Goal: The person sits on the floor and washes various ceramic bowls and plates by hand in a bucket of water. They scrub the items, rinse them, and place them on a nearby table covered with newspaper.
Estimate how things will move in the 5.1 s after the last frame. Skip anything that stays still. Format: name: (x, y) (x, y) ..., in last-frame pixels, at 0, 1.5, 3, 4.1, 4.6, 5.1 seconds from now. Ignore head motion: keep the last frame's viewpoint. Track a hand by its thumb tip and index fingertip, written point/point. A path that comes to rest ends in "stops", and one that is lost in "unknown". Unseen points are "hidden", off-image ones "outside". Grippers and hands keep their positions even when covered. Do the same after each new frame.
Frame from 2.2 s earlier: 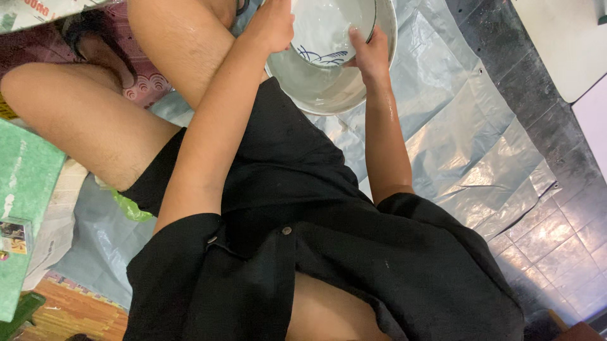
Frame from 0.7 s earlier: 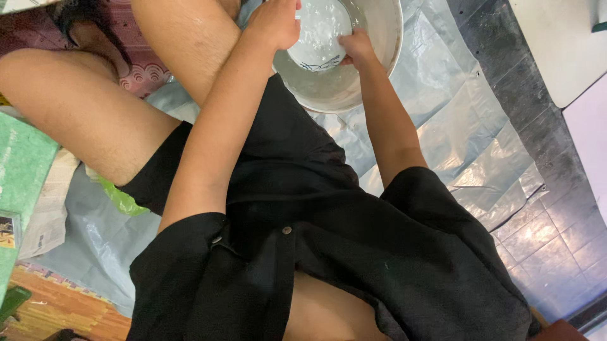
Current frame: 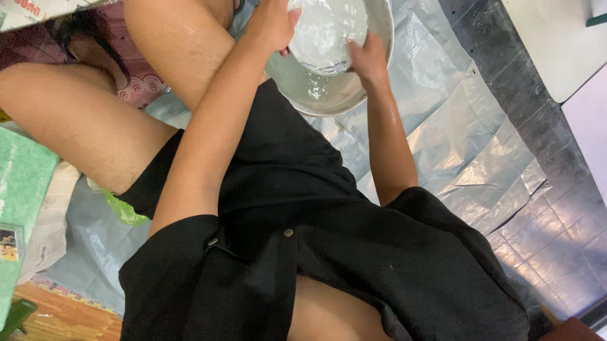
large white bowl with blue pattern: (327, 36) (330, 22) outside (293, 53) (297, 51) (306, 27)
left hand: (299, 12)/(291, 3) (299, 11)/(294, 3) (306, 9)/outside (299, 14)/outside stops
right hand: (349, 35)/(347, 32) (311, 42)/(314, 5) outside (300, 66)/(319, 61) (299, 60)/(304, 46) (312, 55)/(303, 48)

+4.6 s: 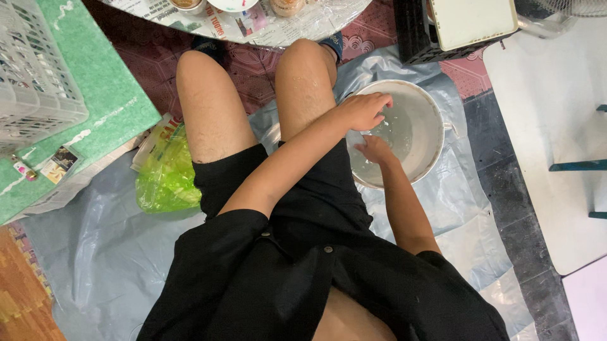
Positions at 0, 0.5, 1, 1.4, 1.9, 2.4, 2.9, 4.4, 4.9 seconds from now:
large white bowl with blue pattern: (361, 139) (376, 127) (393, 124) (397, 126) (394, 125) (396, 123) (394, 119) (399, 116) (401, 117)
left hand: (380, 118)/(387, 105) (381, 117)/(389, 105) (379, 105)/(386, 96) (376, 106)/(383, 94) (377, 108)/(383, 95) (388, 103)/(384, 98) (376, 108)/(373, 108) (384, 101)/(386, 93) (384, 102)/(387, 96)
right hand: (356, 146)/(362, 139) (366, 147)/(361, 140) (385, 149)/(378, 141) (387, 153)/(381, 142) (380, 152)/(379, 142) (380, 147)/(384, 137) (374, 150)/(375, 135) (370, 132)/(370, 110) (372, 131)/(377, 109)

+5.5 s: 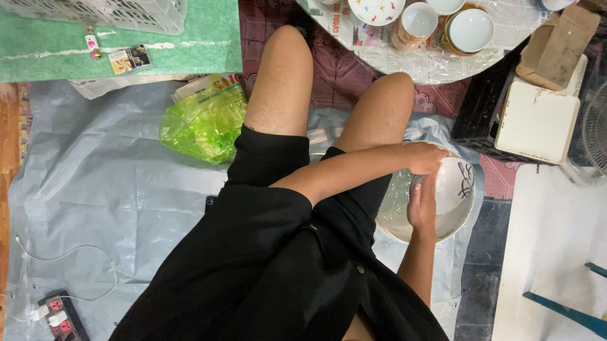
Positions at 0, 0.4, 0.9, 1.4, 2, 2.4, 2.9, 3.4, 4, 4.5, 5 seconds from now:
large white bowl with blue pattern: (446, 185) (444, 186) (441, 184) (436, 184) (449, 195) (432, 193) (403, 192) (408, 189) (425, 186) (431, 185) (435, 187)
left hand: (438, 166)/(439, 160) (435, 165)/(441, 160) (433, 163)/(440, 157) (427, 164)/(450, 159) (427, 171)/(461, 169) (424, 168)/(454, 165) (425, 168)/(451, 165) (425, 169)/(443, 165) (425, 162)/(432, 154) (432, 163)/(434, 158) (433, 163)/(432, 158)
right hand: (419, 183)/(431, 164) (428, 187)/(439, 174) (430, 189)/(434, 179) (445, 199)/(474, 194) (450, 206)/(471, 199) (441, 204)/(457, 196) (420, 190)/(427, 178) (412, 196)/(407, 195) (429, 204)/(427, 198) (419, 181)/(449, 174) (425, 188)/(437, 180)

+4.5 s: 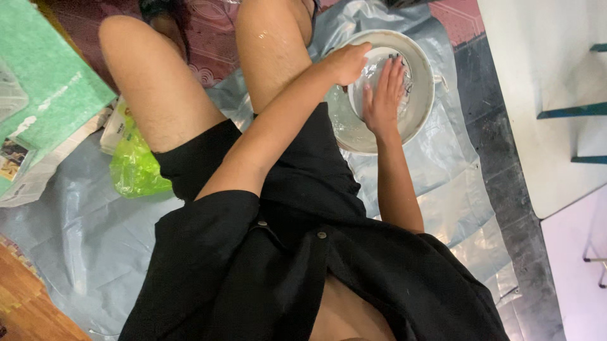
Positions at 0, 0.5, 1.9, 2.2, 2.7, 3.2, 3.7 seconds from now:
large white bowl with blue pattern: (379, 83) (384, 83) (380, 80) (386, 76) (381, 83) (390, 73) (379, 78)
left hand: (367, 60)/(367, 53) (368, 59)/(367, 54) (366, 55)/(367, 46) (367, 56)/(367, 47) (366, 70)/(376, 54) (363, 78)/(387, 65) (308, 107)/(316, 81)
right hand: (364, 88)/(388, 61) (372, 93)/(381, 75) (373, 99)/(385, 77) (360, 89)/(373, 59) (412, 85)/(388, 75) (417, 84)/(406, 67) (418, 89)/(401, 66)

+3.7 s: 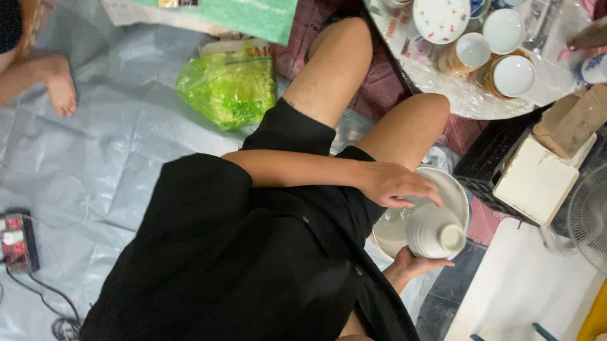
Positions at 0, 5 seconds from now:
large white bowl with blue pattern: (435, 232) (528, 98)
left hand: (410, 209)/(440, 207) (460, 148)/(483, 133)
right hand: (454, 268)/(453, 241) (556, 47)/(570, 50)

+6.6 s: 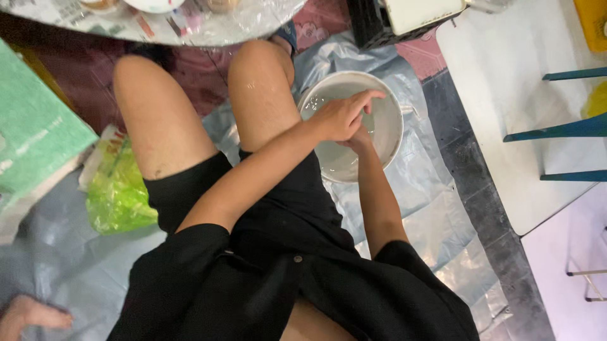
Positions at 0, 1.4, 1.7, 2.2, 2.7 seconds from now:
left hand: (364, 117)/(386, 91) (352, 103)/(370, 78) (349, 103)/(369, 77) (349, 103)/(366, 73) (354, 93)/(355, 77)
right hand: (341, 120)/(341, 116) (331, 114)/(336, 110) (330, 116)/(332, 115) (334, 114)/(333, 114) (359, 109)/(361, 98)

